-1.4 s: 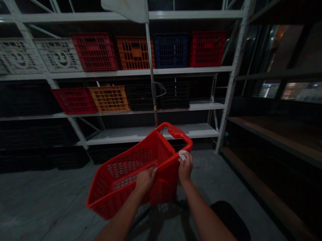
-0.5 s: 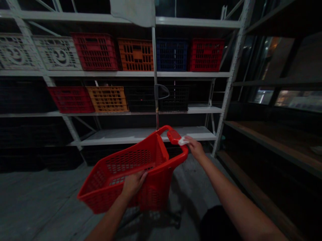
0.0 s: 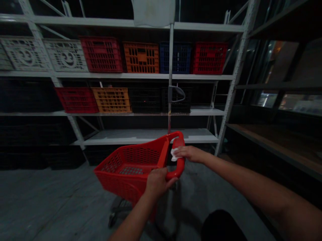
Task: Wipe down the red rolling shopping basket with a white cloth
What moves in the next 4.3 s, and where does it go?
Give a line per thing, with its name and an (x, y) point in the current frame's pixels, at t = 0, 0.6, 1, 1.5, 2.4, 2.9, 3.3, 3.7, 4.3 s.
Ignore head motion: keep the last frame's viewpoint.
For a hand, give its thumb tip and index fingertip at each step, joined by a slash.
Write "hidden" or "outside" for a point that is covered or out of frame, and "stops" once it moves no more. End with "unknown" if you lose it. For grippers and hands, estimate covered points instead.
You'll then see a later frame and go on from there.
red rolling shopping basket: (141, 169) (141, 168) (141, 169) (140, 166) (139, 166) (140, 166) (142, 161) (135, 168) (131, 172)
white cloth: (175, 154) (175, 153) (174, 139) (169, 144) (165, 161) (179, 143) (157, 160) (164, 148) (159, 153)
left hand: (176, 177)/(168, 173) (171, 181)/(163, 177) (172, 180)/(163, 177) (169, 181)/(161, 176) (164, 180)/(156, 176) (149, 183)/(147, 176) (147, 165)/(144, 166) (138, 169)/(128, 173) (130, 173)/(120, 176)
right hand: (180, 158)/(174, 159) (179, 162)/(173, 155) (175, 138)/(174, 141) (170, 141)/(169, 144) (170, 167)/(165, 165) (180, 148)/(177, 143) (155, 174)/(151, 165) (165, 148)/(163, 150) (158, 154)/(157, 155)

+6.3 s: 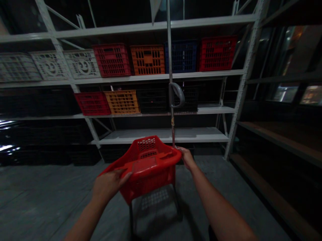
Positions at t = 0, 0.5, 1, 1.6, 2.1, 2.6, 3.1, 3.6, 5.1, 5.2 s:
red rolling shopping basket: (146, 167) (146, 168) (142, 167) (142, 170) (143, 172) (143, 170) (143, 172) (143, 167) (157, 174) (160, 173)
white cloth: (180, 150) (175, 153) (162, 156) hidden hidden (148, 126) (133, 137) (152, 129) (134, 134) (137, 152)
left hand: (130, 173)/(125, 170) (120, 172)/(119, 168) (134, 165)/(135, 160) (132, 168)/(137, 166) (130, 169)/(135, 167) (130, 170)/(134, 168) (145, 171)/(140, 180) (149, 170)/(143, 176) (140, 177)/(136, 184) (136, 174)/(136, 178)
right hand: (178, 148)/(174, 147) (177, 155)/(173, 153) (164, 159)/(159, 161) (147, 171)/(150, 171) unknown

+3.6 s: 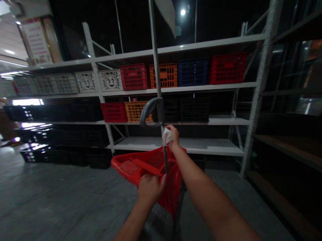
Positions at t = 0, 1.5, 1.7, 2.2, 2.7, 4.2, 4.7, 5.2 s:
red rolling shopping basket: (158, 173) (171, 181) (174, 181) (183, 182) (183, 184) (179, 182) (183, 180) (181, 177)
white cloth: (167, 137) (154, 140) (155, 158) (160, 180) (159, 158) (155, 159) (153, 179) (168, 176)
left hand: (164, 176)/(158, 182) (156, 182)/(152, 189) (152, 179)/(152, 183) (153, 173)/(151, 177) (145, 174)/(142, 182) (140, 175)/(138, 183) (145, 168)/(142, 175) (145, 166)/(142, 172)
right hand: (166, 130)/(164, 130) (155, 140)/(152, 141) (154, 159)/(152, 159) (161, 183)/(160, 185) (162, 162)/(155, 158) (153, 162)/(150, 163) (160, 187)/(151, 178) (173, 187)/(167, 175)

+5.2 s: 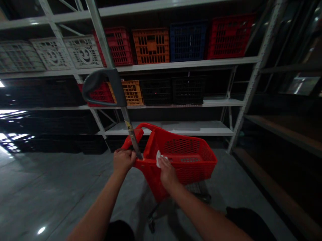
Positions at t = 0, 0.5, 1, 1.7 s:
white cloth: (159, 159) (205, 160) (154, 158) (214, 161)
right hand: (165, 168)/(158, 158) (208, 168)/(202, 159) (160, 166)/(155, 157) (219, 170)/(212, 160)

